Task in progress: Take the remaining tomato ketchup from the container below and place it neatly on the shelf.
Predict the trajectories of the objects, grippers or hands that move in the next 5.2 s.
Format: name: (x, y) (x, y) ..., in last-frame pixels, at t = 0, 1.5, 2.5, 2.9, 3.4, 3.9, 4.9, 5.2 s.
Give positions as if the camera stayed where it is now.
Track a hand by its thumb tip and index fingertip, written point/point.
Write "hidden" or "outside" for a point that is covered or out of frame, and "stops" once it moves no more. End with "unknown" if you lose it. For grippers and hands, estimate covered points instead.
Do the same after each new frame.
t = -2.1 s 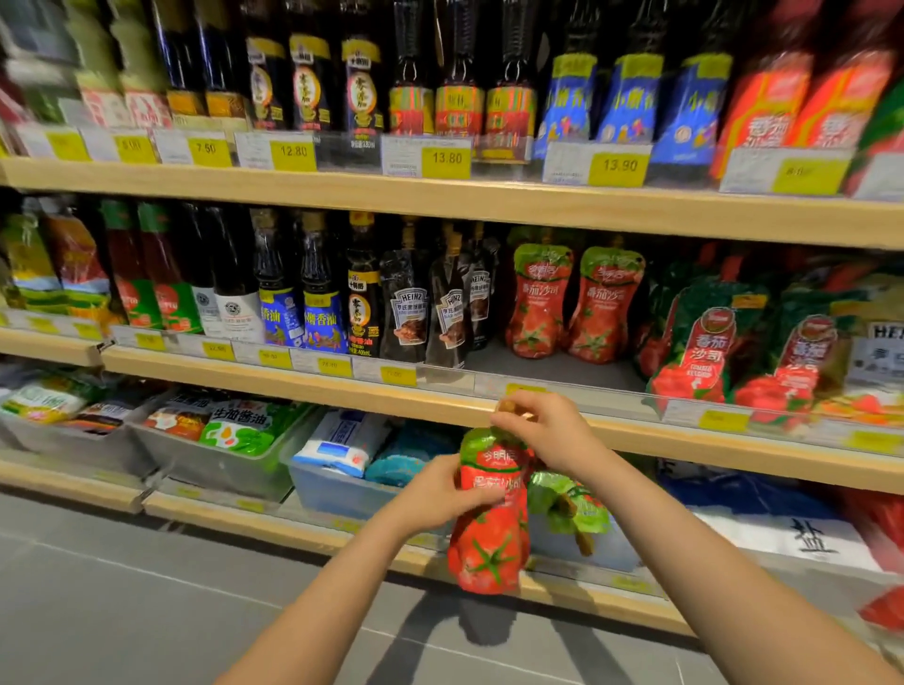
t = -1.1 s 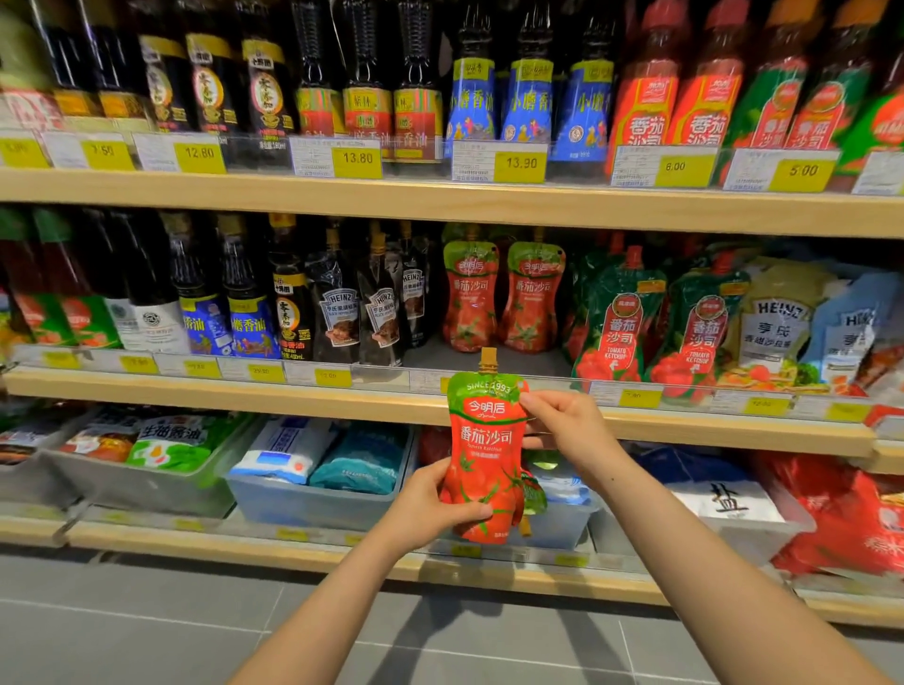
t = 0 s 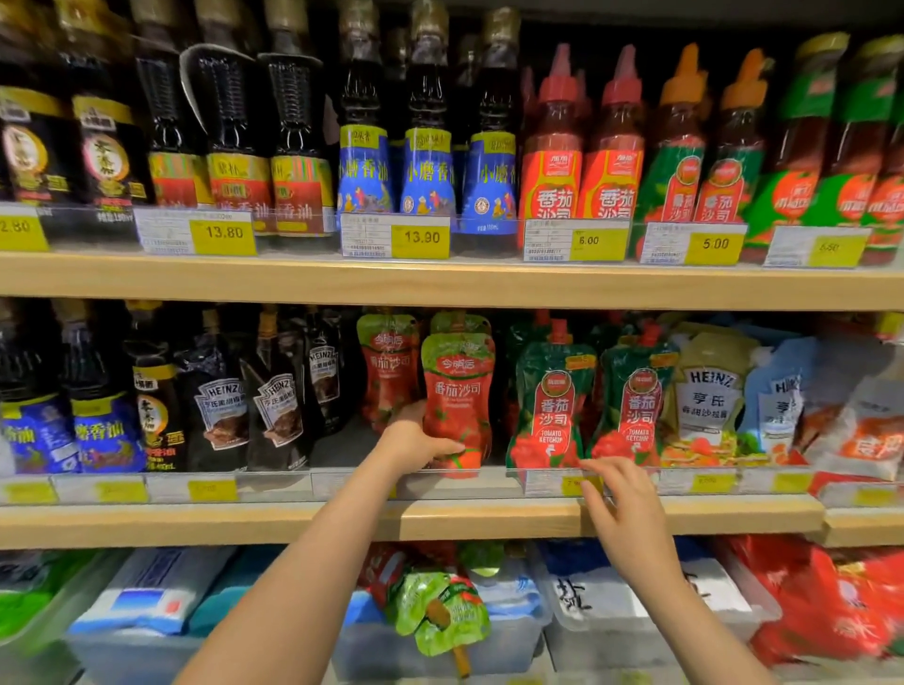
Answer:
red ketchup pouch with light green top: (438, 596) (438, 596) (506, 646) (524, 628) (541, 617) (496, 558) (377, 388) (373, 388)
left hand: (467, 441)/(447, 416) (416, 673)/(429, 594) outside/(455, 632) (516, 679)/(525, 630) outside/(533, 657) (487, 664)/(486, 600) (262, 491)/(255, 474) (262, 489)/(254, 476)
right hand: (583, 483)/(576, 462) (471, 627)/(481, 616) (555, 649)/(546, 643) (581, 593)/(570, 622) (539, 529)/(540, 536) (440, 603)/(504, 555) (344, 411)/(407, 386) (355, 421)/(407, 402)

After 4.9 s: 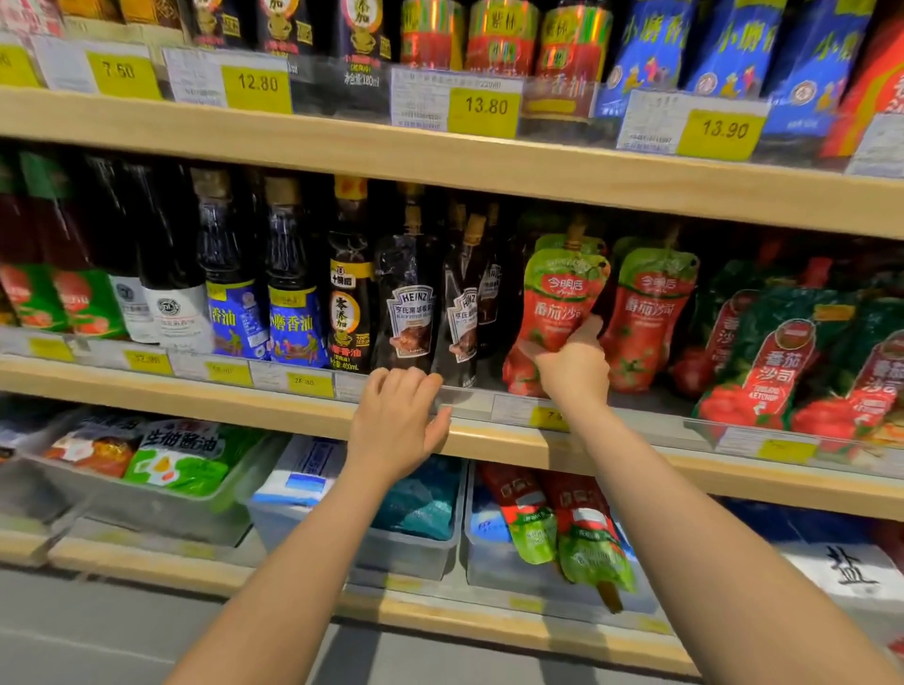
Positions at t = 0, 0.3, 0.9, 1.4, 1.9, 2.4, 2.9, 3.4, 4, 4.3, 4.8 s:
red ketchup pouch with light green top: (586, 530) (586, 530) (586, 530) (586, 530) (586, 530) (646, 533) (678, 550) (671, 551) (675, 535) (696, 513) (733, 436)
left hand: (444, 405)/(429, 387) (444, 404)/(429, 390) (442, 404)/(431, 384) (518, 482)/(505, 437) (584, 605)/(582, 535) (626, 548)/(641, 510) (670, 562)/(668, 529) (666, 572)/(658, 549) (672, 559)/(668, 546) (670, 584)/(650, 530) (626, 458)/(599, 417)
right hand: (520, 337)/(584, 319) (531, 349)/(583, 337) (530, 338)/(588, 326) (622, 469)/(639, 460) (618, 568)/(624, 557) (689, 534)/(677, 535) (707, 455)/(685, 476) (675, 473)/(689, 452) (651, 521)/(689, 473) (679, 493)/(713, 463) (686, 442)/(750, 409)

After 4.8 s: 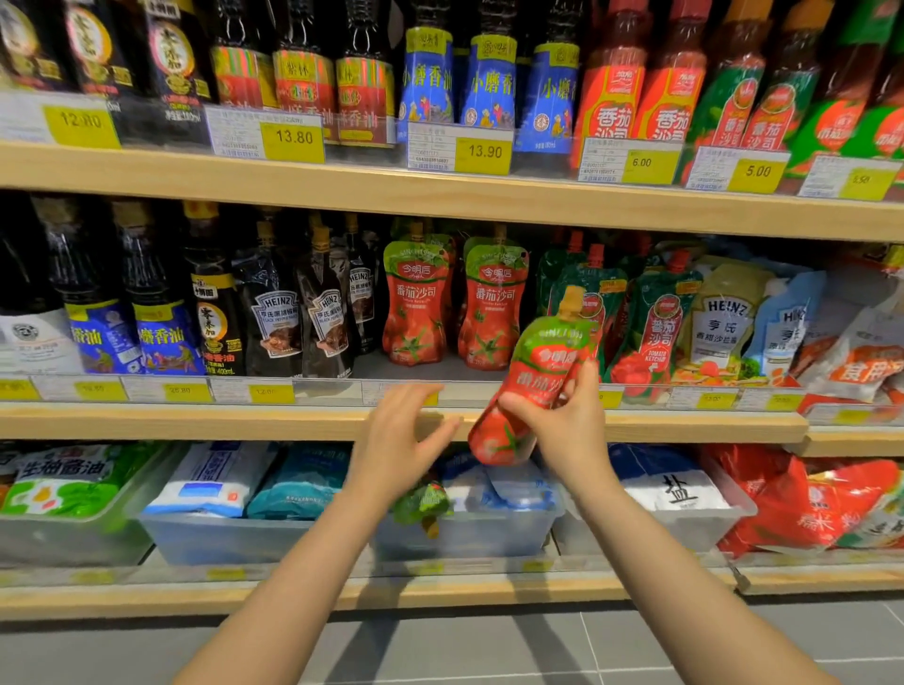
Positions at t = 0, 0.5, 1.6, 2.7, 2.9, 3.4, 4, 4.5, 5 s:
red ketchup pouch with light green top: (533, 388) (497, 316) stops
red ketchup pouch with light green top: (421, 494) (421, 494) (421, 494) (428, 474) (434, 475) (448, 480) (413, 327) (419, 324) (416, 320)
left hand: (459, 418)/(443, 388) (422, 397)/(407, 380) (415, 567)/(424, 513) (444, 510)/(435, 480) (442, 507)/(441, 483) (454, 516)/(453, 489) (425, 369)/(421, 347) (424, 357)/(422, 348) (453, 357)/(385, 312)
right hand: (498, 397)/(544, 366) (472, 323)/(523, 303) (453, 538)/(440, 498) (447, 402)/(452, 423) (456, 399)/(447, 415) (440, 390)/(440, 390) (528, 367)/(518, 362) (508, 387)/(507, 375) (490, 343)/(535, 312)

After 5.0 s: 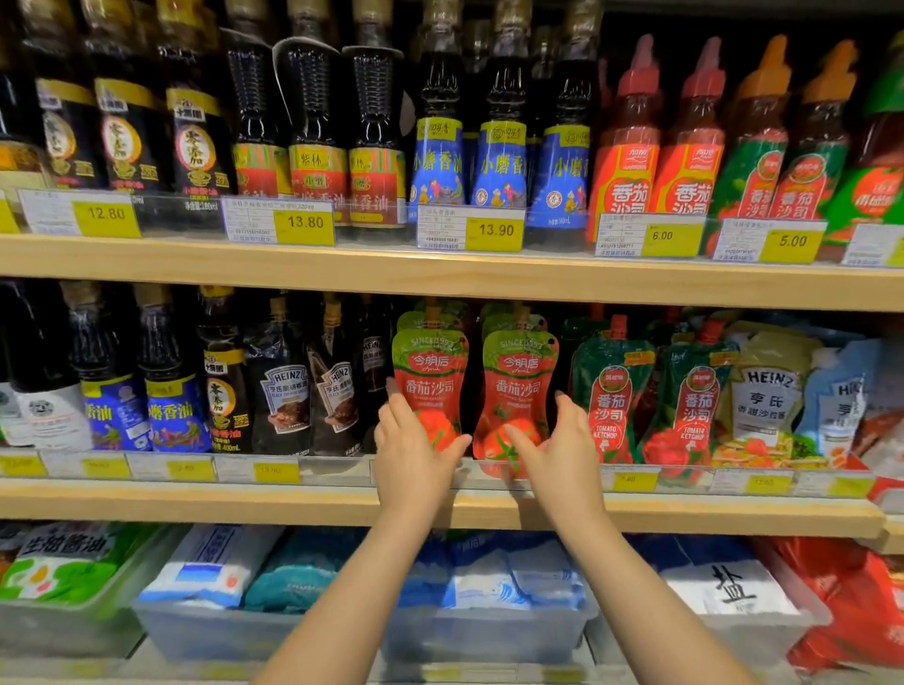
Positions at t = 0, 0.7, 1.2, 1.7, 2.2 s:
dark green ketchup pouch with red cap: (610, 400) (610, 400) (606, 397) (599, 392) (627, 391)
left hand: (467, 434)/(396, 385) (462, 429)/(391, 382) (634, 438)/(567, 395) (620, 427)/(560, 389) (655, 430)/(595, 374)
right hand: (506, 421)/(555, 386) (498, 421)/(539, 405) (663, 422)/(737, 402) (650, 422)/(694, 422) (659, 414)/(707, 394)

